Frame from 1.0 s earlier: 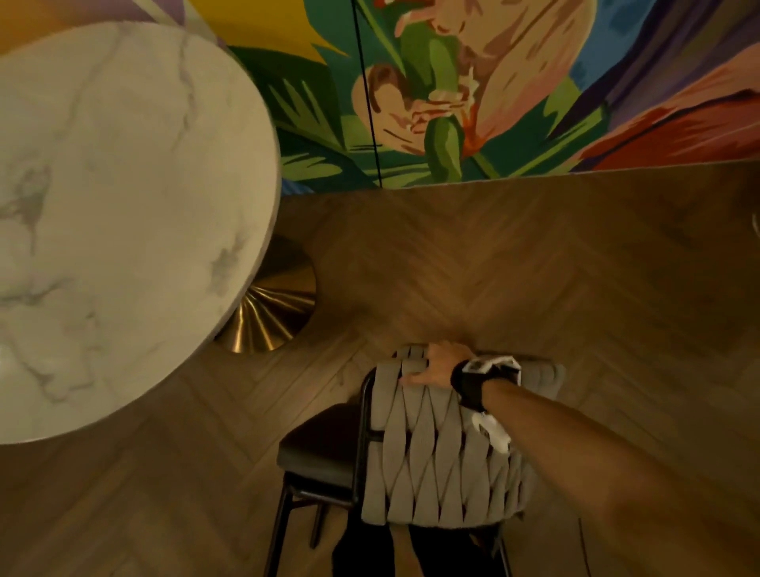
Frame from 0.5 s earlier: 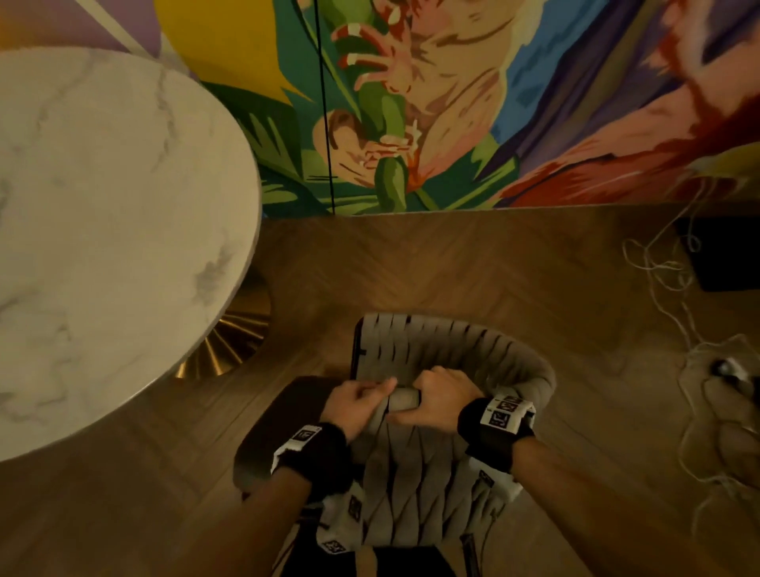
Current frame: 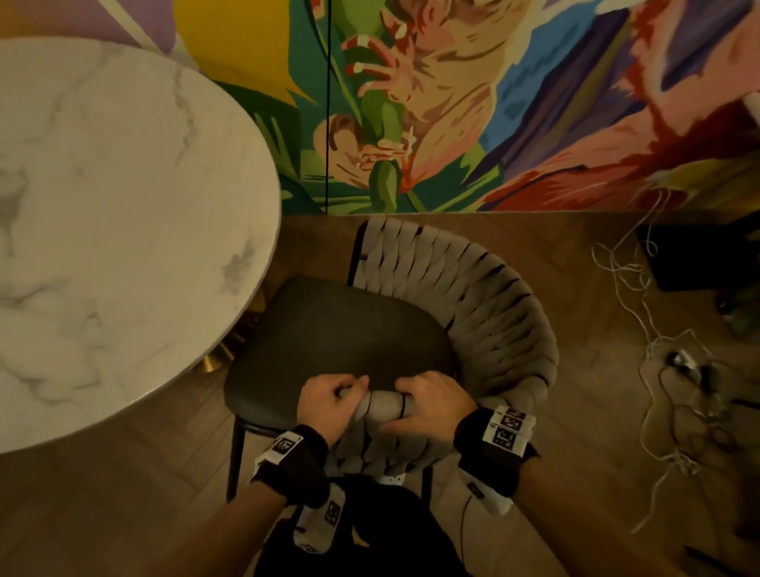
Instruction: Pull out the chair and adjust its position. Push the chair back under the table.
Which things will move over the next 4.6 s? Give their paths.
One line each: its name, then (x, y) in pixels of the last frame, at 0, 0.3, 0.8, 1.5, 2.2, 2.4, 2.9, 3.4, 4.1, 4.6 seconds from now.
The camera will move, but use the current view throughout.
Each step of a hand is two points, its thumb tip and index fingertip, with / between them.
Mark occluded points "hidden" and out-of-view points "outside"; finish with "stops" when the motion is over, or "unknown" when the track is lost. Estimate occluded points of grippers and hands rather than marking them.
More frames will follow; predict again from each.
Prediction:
gray woven-back chair: (398, 343) (377, 349) (383, 345) (442, 334) (433, 343) (419, 360) (409, 355) (448, 338) (448, 318) (450, 293)
left hand: (366, 377)/(350, 410) (362, 391)/(346, 425) (360, 387)/(357, 416) (373, 405)/(341, 422) (323, 454)/(311, 451) (313, 480)/(302, 473) (341, 467)/(333, 483) (393, 455)/(378, 466) (389, 438)/(357, 448) (393, 447)/(369, 407)
right hand: (377, 430)/(406, 411) (478, 378)/(482, 394) (522, 381)/(523, 391) (528, 336)/(516, 331) (512, 399)/(506, 390) (509, 429)/(505, 420) (527, 371)/(516, 373) (536, 337)/(537, 339) (516, 286)/(518, 285) (532, 357)/(524, 364)

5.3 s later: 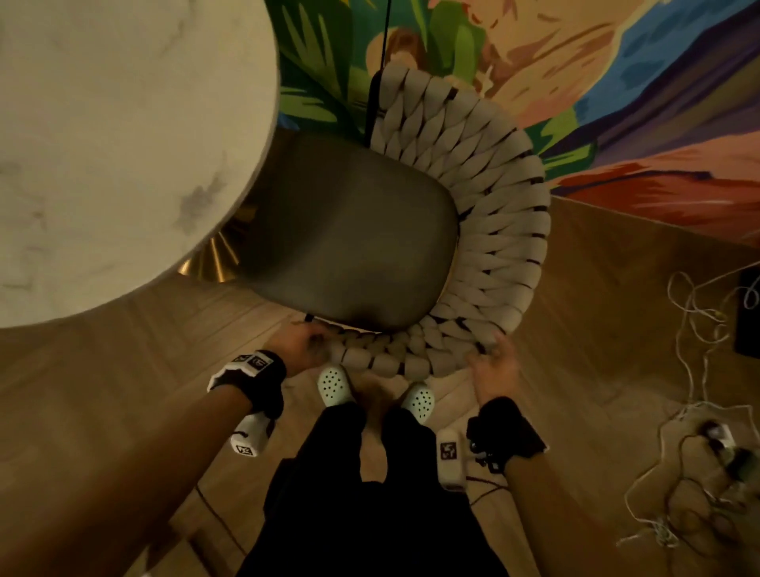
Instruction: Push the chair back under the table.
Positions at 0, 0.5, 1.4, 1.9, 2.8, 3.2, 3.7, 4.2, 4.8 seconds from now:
gray woven-back chair: (394, 228) (387, 220) (377, 184) (377, 193) (408, 209) (409, 212) (423, 218) (434, 224) (437, 234)
left hand: (329, 356)/(332, 337) (181, 467)/(191, 465) (188, 472)/(202, 471) (304, 350)/(314, 326) (338, 323)/(343, 314) (349, 333)/(356, 319) (431, 330)/(451, 293) (494, 318)/(494, 270) (520, 298)/(518, 252)
right hand: (469, 351)/(492, 331) (387, 371)/(375, 350) (327, 296)/(319, 283) (399, 357)/(394, 356) (486, 532)/(482, 544) (492, 530)/(486, 542) (509, 531)/(505, 540) (528, 523)/(521, 531) (554, 547)/(547, 556)

